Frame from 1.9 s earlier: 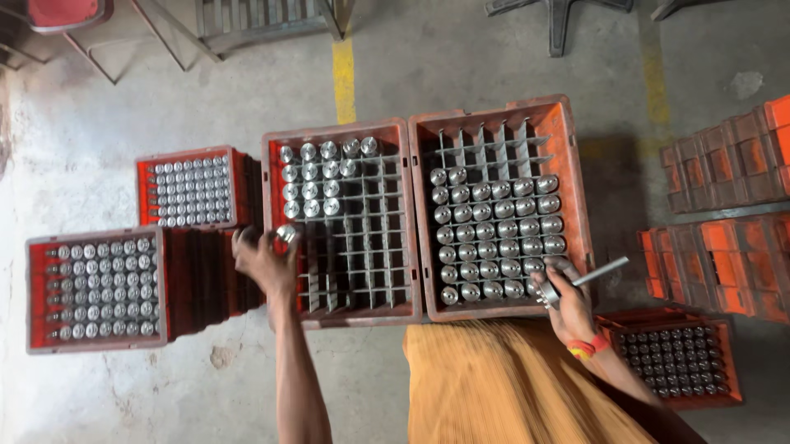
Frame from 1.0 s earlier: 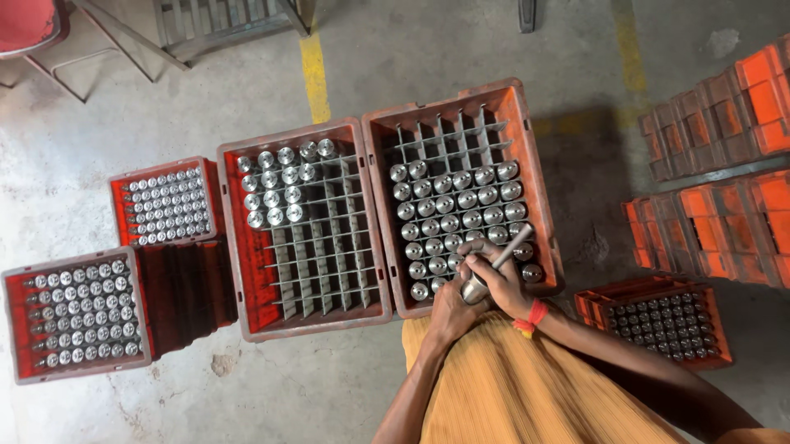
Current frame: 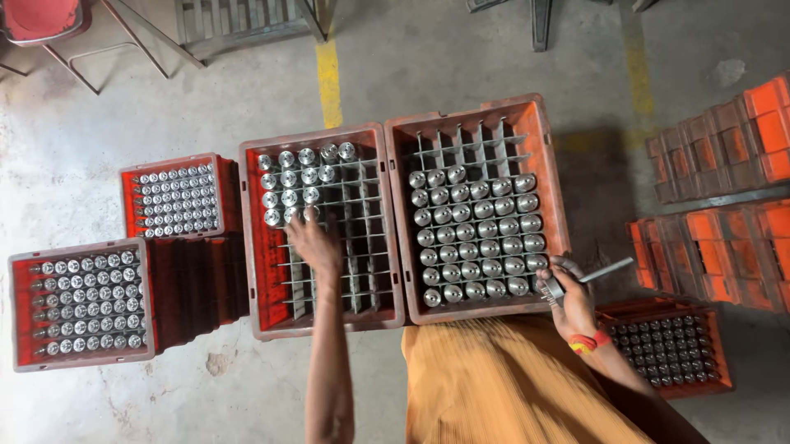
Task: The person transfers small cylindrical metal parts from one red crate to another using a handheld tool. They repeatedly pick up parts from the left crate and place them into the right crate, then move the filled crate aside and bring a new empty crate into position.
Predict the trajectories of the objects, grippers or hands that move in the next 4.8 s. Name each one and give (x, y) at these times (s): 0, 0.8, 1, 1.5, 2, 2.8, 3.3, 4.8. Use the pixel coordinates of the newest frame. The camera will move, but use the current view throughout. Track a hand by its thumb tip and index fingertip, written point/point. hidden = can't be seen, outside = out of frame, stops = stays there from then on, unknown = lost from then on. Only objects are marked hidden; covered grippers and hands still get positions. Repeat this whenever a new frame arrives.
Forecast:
metal pin gauge with rod handle: (576, 281) (520, 286) (519, 280) (572, 267) (616, 288) (554, 299) (526, 293) (607, 301)
shiny metal cylinder: (311, 213) (433, 295) (483, 314) (519, 296) (489, 184) stops
shiny metal cylinder: (291, 215) (291, 215) (291, 215) (291, 215) (291, 215) (299, 226) (421, 286) (515, 181)
left hand: (328, 213)/(312, 200) (455, 293)/(446, 286) (503, 322)/(489, 306) (542, 309)/(522, 287) (492, 194)/(504, 167) (318, 221)/(292, 217) (437, 286)/(434, 284) (338, 228)/(316, 207)
right hand: (554, 266)/(552, 258) (496, 280)/(493, 271) (493, 274)/(489, 267) (550, 256)/(546, 248) (594, 274)/(593, 265) (534, 288)/(531, 279) (501, 285)/(498, 276) (586, 287)/(583, 278)

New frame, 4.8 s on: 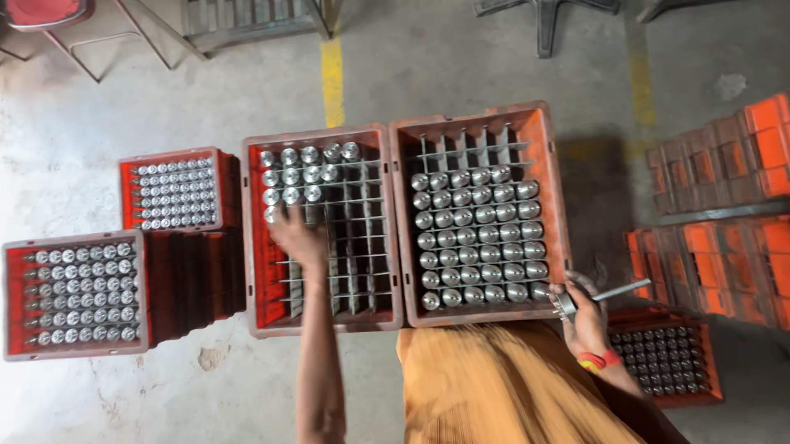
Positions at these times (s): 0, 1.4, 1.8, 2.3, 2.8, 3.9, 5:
metal pin gauge with rod handle: (590, 298) (525, 278) (613, 266) (596, 296) (554, 296) (513, 280) (563, 287)
shiny metal cylinder: (272, 215) (496, 305) (516, 181) (525, 167) stops
shiny metal cylinder: (312, 194) (312, 194) (312, 194) (312, 194) (315, 193) (485, 311) (419, 158)
left hand: (321, 217)/(298, 196) (515, 321)/(501, 299) (521, 195)/(513, 168) (390, 206)/(380, 190) (327, 191)/(308, 192) (503, 326)/(489, 304) (306, 189)/(278, 176)
right hand: (569, 284)/(567, 274) (502, 270)/(498, 263) (590, 250)/(590, 242) (574, 283)/(572, 275) (533, 287)/(531, 279) (488, 275)/(482, 267) (545, 274)/(541, 265)

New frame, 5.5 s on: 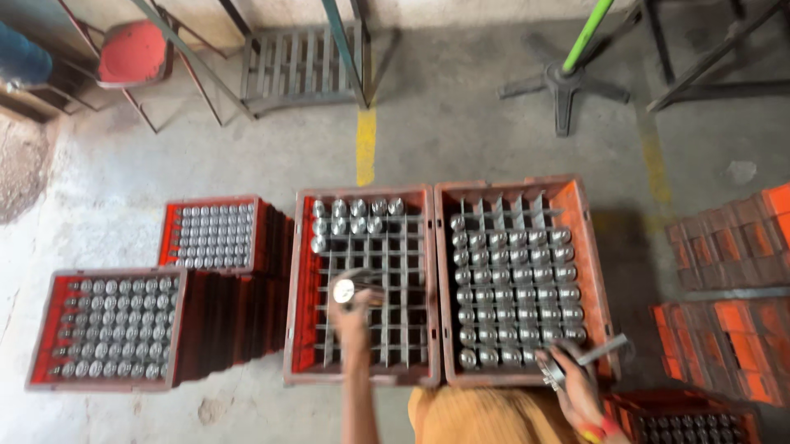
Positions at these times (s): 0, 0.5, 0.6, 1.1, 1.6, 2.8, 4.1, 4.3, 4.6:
metal pin gauge with rod handle: (576, 363) (543, 345) (549, 349) (646, 324) (614, 357) (579, 360) (573, 342) (638, 331) (645, 350)
shiny metal cylinder: (344, 291) (511, 377) (516, 379) (472, 249) (456, 204) stops
shiny metal cylinder: (318, 244) (318, 244) (318, 244) (318, 244) (318, 244) (328, 238) (536, 371) (496, 309) (476, 227)
left hand: (374, 288)/(358, 278) (535, 390)/(517, 373) (541, 390)/(525, 374) (486, 261)/(463, 241) (437, 259)/(440, 236) (338, 244)/(314, 232) (556, 389)/(544, 365) (504, 327)/(490, 300) (459, 240)/(471, 212)
right hand: (555, 352)/(552, 341) (515, 335)/(511, 330) (518, 340)/(514, 336) (622, 305)/(621, 297) (591, 344)/(587, 336) (556, 350)/(552, 342) (546, 331)/(542, 324) (616, 313)/(614, 304) (620, 332)/(621, 323)

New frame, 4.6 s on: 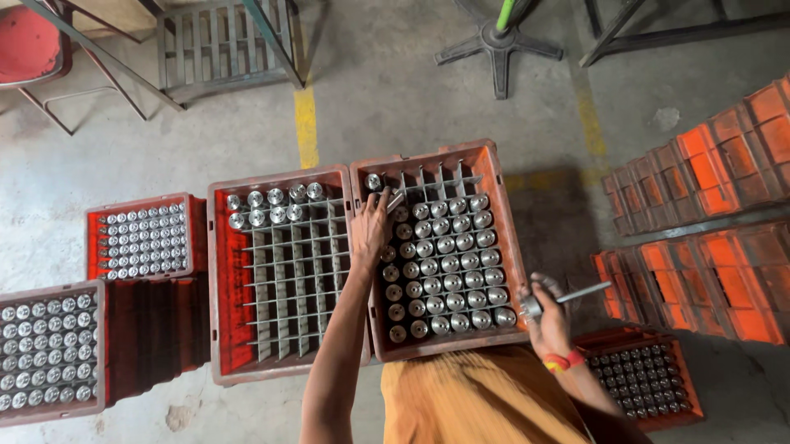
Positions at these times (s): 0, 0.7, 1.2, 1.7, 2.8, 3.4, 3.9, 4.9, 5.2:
metal pin gauge with rod handle: (555, 300) (516, 328) (487, 328) (461, 313) (548, 312) (519, 332) (458, 296) (540, 298) (531, 319)
shiny metal cylinder: (295, 212) (292, 212) (329, 285) (437, 339) (393, 176) stops
shiny metal cylinder: (315, 191) (315, 191) (315, 191) (315, 191) (314, 190) (289, 211) (417, 329) (414, 191) (416, 190)
left hand: (378, 216)/(386, 187) (307, 214)/(285, 203) (338, 276)/(341, 280) (451, 347)/(439, 329) (336, 202)/(321, 185) (297, 218)/(274, 209) (429, 334)/(417, 318) (409, 200)/(417, 177) (344, 207)/(339, 187)
right hand: (534, 286)/(534, 278) (496, 317)/(494, 308) (466, 320)/(463, 310) (435, 304)/(432, 298) (527, 298)/(527, 290) (498, 319)/(497, 311) (432, 291)/(430, 282) (516, 285)/(515, 276) (509, 306)/(506, 296)

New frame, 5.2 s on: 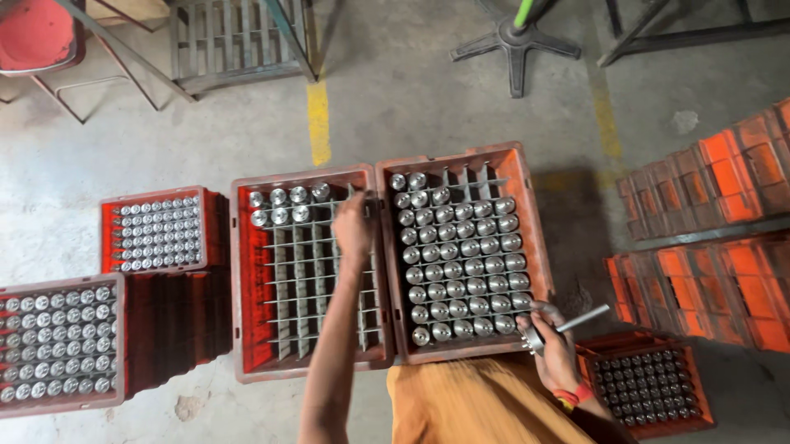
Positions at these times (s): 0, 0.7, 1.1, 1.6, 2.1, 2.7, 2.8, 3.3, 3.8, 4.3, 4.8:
metal pin gauge with rod handle: (557, 329) (542, 358) (498, 326) (502, 318) (599, 312) (574, 342) (567, 342) (542, 339) (485, 319) (577, 282) (559, 290)
shiny metal cylinder: (321, 191) (308, 213) (416, 327) (476, 344) (435, 185) (450, 174) stops
shiny metal cylinder: (301, 213) (301, 213) (301, 213) (301, 213) (301, 213) (301, 213) (302, 212) (306, 263) (459, 352) (452, 269) (463, 192)
left hand: (368, 211)/(365, 191) (307, 226)/(298, 212) (432, 335)/(425, 326) (493, 364)/(479, 337) (429, 198)/(433, 170) (314, 219)/(293, 204) (310, 215)/(287, 203) (332, 264)/(324, 254) (480, 363)/(466, 349) (466, 277)/(447, 258) (447, 214)/(449, 197)
right hand: (534, 316)/(531, 306) (521, 343)/(518, 332) (475, 319)/(471, 309) (476, 309)/(470, 304) (579, 295)/(580, 287) (554, 324)/(553, 314) (548, 325)/(547, 316) (524, 327)/(521, 316) (458, 313)/(454, 304) (553, 269)/(552, 262) (541, 277)/(536, 271)

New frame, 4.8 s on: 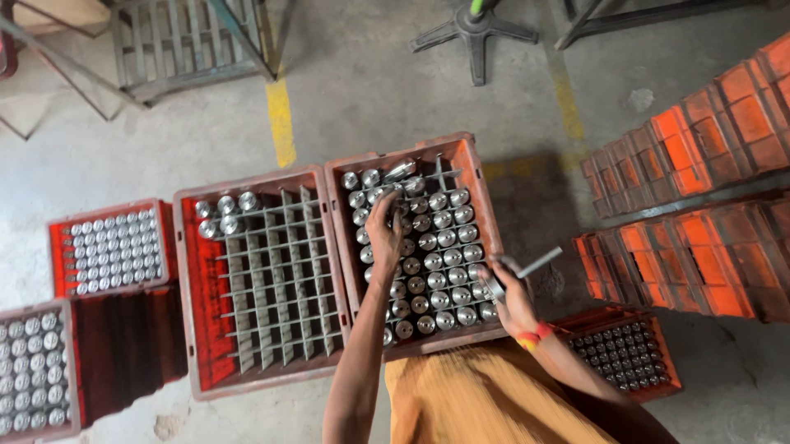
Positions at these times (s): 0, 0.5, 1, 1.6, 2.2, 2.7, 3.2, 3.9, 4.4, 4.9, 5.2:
metal pin gauge with rod handle: (515, 276) (431, 169) (474, 239) (551, 350) (448, 321) (542, 292) (561, 313) (480, 342) (490, 334) (457, 319) (482, 320)
shiny metal cylinder: (228, 224) (228, 224) (228, 224) (201, 281) (423, 351) (443, 300) (411, 168) stops
shiny metal cylinder: (207, 229) (207, 229) (207, 229) (207, 229) (207, 229) (207, 229) (207, 229) (211, 223) (223, 293) (425, 352) (448, 354)
left hand: (398, 210)/(398, 193) (335, 352)/(330, 344) (258, 254)/(236, 250) (218, 285)/(187, 283) (443, 361)/(424, 335) (455, 308)/(437, 284) (406, 205)/(405, 194) (198, 222)/(193, 211) (244, 284)/(236, 268) (440, 357)/(427, 340) (467, 364)/(453, 346)
right hand: (497, 265)/(492, 259) (405, 160)/(407, 157) (452, 234)/(450, 218) (532, 332)/(532, 315) (420, 312)/(415, 289) (536, 270)/(518, 260) (555, 290)/(539, 280) (466, 326)/(449, 351) (471, 317)/(458, 340) (432, 309)/(423, 334) (460, 310)/(451, 333)

